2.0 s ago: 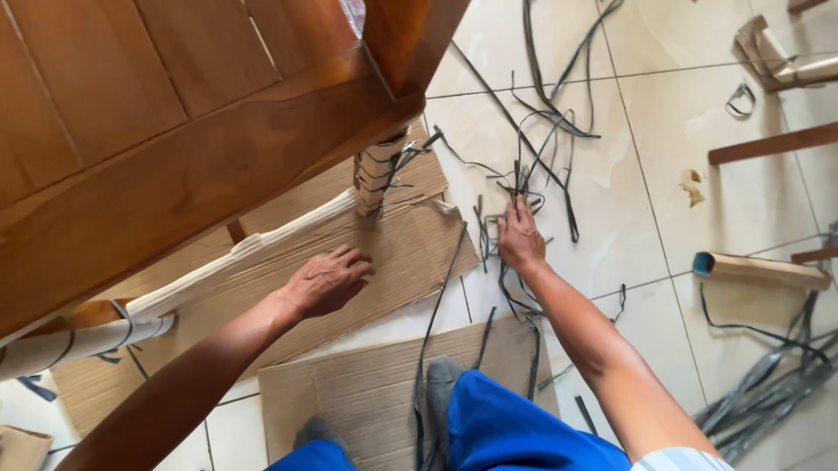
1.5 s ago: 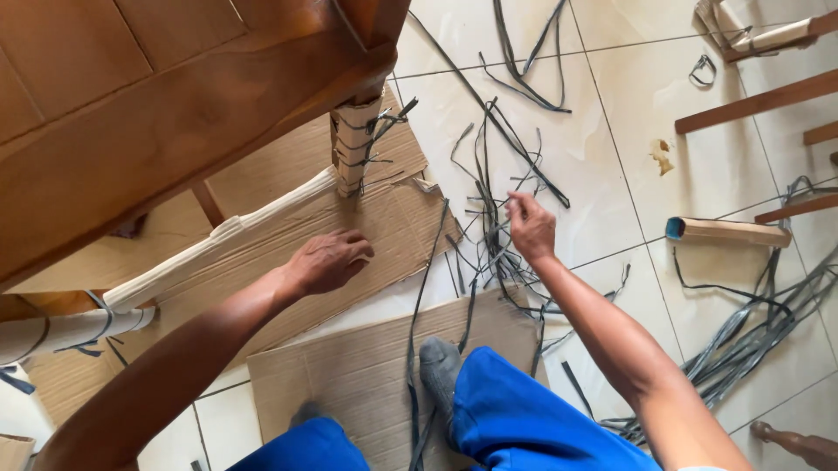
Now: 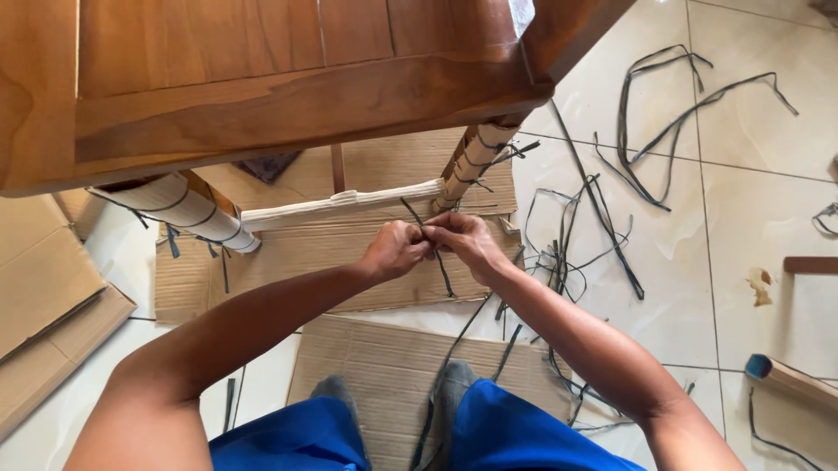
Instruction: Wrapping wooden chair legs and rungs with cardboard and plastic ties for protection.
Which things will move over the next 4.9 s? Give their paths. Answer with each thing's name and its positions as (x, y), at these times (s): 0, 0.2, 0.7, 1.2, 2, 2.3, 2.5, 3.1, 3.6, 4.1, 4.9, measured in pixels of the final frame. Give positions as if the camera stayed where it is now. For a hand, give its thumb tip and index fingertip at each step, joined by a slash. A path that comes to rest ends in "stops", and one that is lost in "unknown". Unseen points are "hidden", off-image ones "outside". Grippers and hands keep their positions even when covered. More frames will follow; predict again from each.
short black plastic tie: (427, 238) (431, 246) (438, 244) (424, 232) (422, 203) (418, 201) (426, 194) (418, 187) (419, 189) (423, 200) (425, 190)
left hand: (432, 247)/(428, 258) (432, 247)/(429, 254) (424, 191)/(423, 171) (423, 182)/(414, 194) (415, 157)/(421, 161) (409, 154)/(418, 153) (421, 158)/(427, 165) (417, 174)/(422, 183) (414, 172)/(421, 180) (422, 177)/(425, 186) (427, 202)/(430, 200)
right hand: (426, 229)/(424, 224) (432, 222)/(428, 223) (429, 219)/(428, 218) (420, 207)/(424, 203) (426, 219)/(423, 225) (427, 225)/(424, 235) (428, 204)/(426, 218) (443, 179)/(433, 191) (465, 185)/(455, 191) (450, 217)/(442, 236) (420, 134)/(413, 135)

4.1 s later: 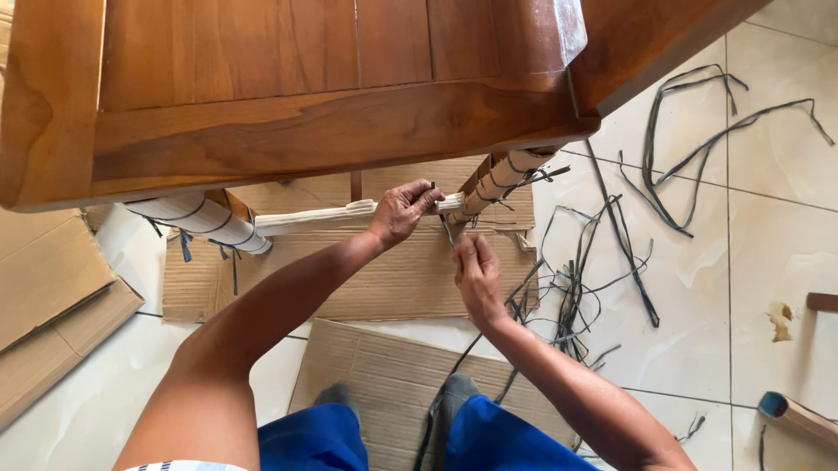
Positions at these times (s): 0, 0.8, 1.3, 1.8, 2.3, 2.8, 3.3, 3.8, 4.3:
left hand: (441, 192)/(444, 201) (445, 218)/(447, 216) (449, 235)/(455, 232) (459, 191)/(457, 204) (422, 217)/(451, 192) (441, 204)/(443, 201) (443, 209)/(448, 204) (441, 208)/(445, 208) (440, 213)/(446, 212)
right hand: (468, 236)/(459, 254) (442, 148)/(433, 149) (440, 154)/(435, 143) (457, 230)/(454, 230) (432, 215)/(435, 209) (448, 222)/(450, 223) (445, 219)/(448, 216) (447, 222)/(445, 224) (455, 214)/(452, 212)

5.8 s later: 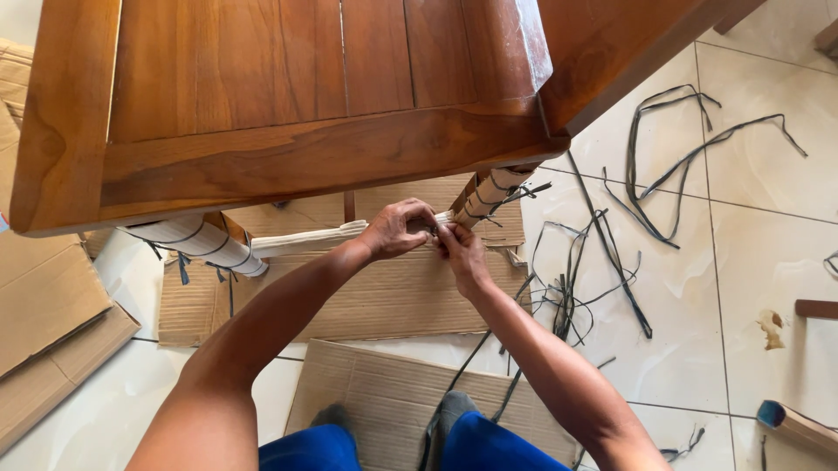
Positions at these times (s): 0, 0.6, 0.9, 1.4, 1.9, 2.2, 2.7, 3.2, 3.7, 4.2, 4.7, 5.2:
left hand: (426, 233)/(432, 224) (421, 213)/(421, 213) (418, 209)/(417, 210) (422, 223)/(409, 203) (425, 224)/(426, 221) stops
right hand: (441, 225)/(438, 229) (437, 240)/(437, 235) (435, 251)/(430, 236) (435, 251)/(432, 241) (432, 252)/(431, 244) (437, 246)/(432, 240) (433, 243)/(425, 236) (437, 233)/(431, 227) stops

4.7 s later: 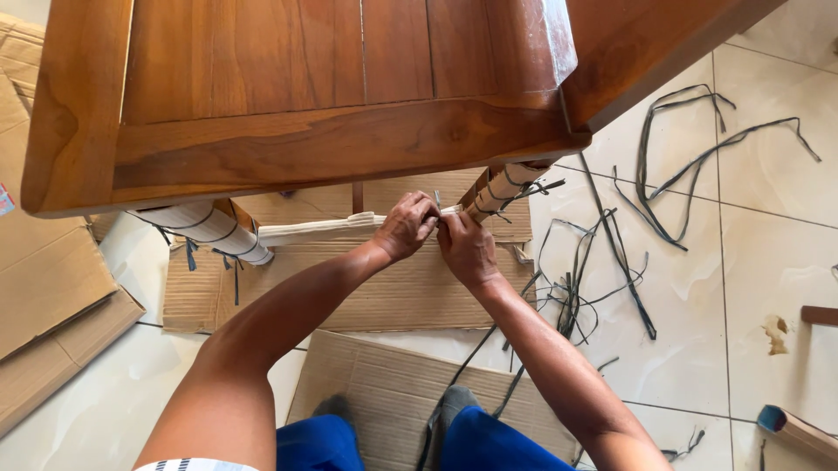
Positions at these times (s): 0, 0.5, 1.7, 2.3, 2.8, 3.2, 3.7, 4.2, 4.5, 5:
thin black plastic tie: hidden hidden hidden (541, 235) (541, 235) (539, 244) (463, 252) (427, 241) (419, 235) (413, 231)
left hand: (435, 218)/(436, 216) (435, 221)/(434, 218) (426, 212)/(426, 209) (433, 217)/(430, 194) (446, 242)/(456, 225) (456, 266)/(462, 259) (460, 252)/(455, 254) (410, 202)/(411, 206) (375, 175)/(379, 183) (417, 216)/(418, 217)
right hand: (442, 225)/(439, 220) (445, 223)/(439, 220) (441, 238)/(441, 232) (493, 258)/(492, 253) (552, 264)/(555, 256) (532, 255)/(530, 249) (463, 265)/(465, 250) (446, 273)/(445, 266) (462, 279)/(459, 276) (482, 257)/(484, 249)

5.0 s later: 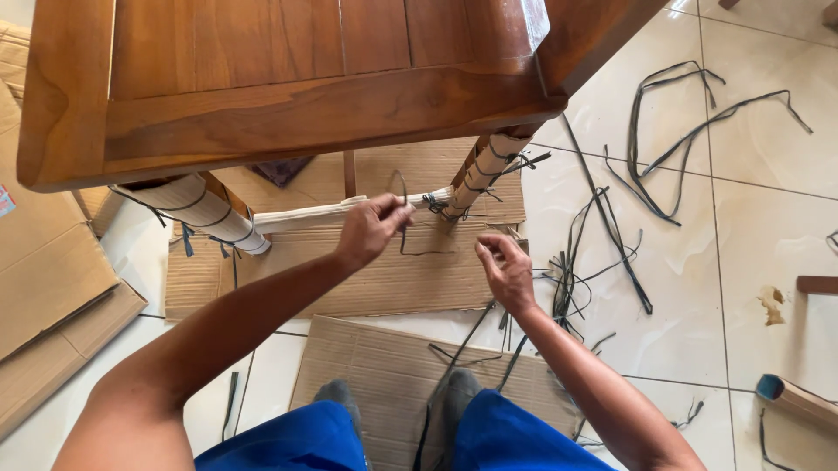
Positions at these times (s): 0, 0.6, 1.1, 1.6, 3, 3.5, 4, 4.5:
thin black plastic tie: (405, 222) (422, 234) (406, 228) (407, 227) (423, 200) (429, 185) (438, 190) (430, 190)
left hand: (409, 208)/(410, 210) (404, 206)/(405, 202) (400, 217)/(400, 215) (377, 186)/(382, 194) (430, 217)/(436, 201) (420, 182)/(417, 181) (435, 190)/(434, 190) (426, 173)/(426, 177)
right hand: (476, 247)/(477, 240) (434, 246)/(430, 252) (419, 239)/(413, 228) (425, 237)/(422, 242) (439, 200)/(439, 209) (448, 196)/(445, 201) (444, 188)/(439, 200) (443, 198)/(434, 206)

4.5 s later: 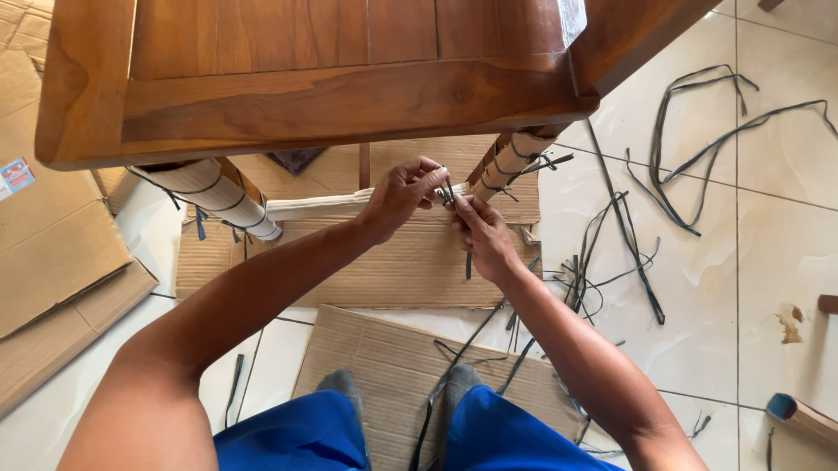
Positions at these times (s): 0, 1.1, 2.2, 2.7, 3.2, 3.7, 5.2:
thin black plastic tie: (450, 190) (441, 176) (430, 188) (435, 209) (434, 237) (411, 232) (397, 211)
left hand: (447, 171)/(446, 175) (433, 158)/(434, 153) (423, 169)/(426, 153) (430, 200)/(440, 184) (392, 182)/(391, 177) (394, 190)/(384, 207) (400, 203)/(405, 190)
right hand: (462, 197)/(451, 205) (457, 201)/(453, 202) (444, 218)/(438, 207) (441, 201)/(432, 182) (433, 236)/(435, 243) (411, 213)/(413, 220) (398, 237)/(396, 230)

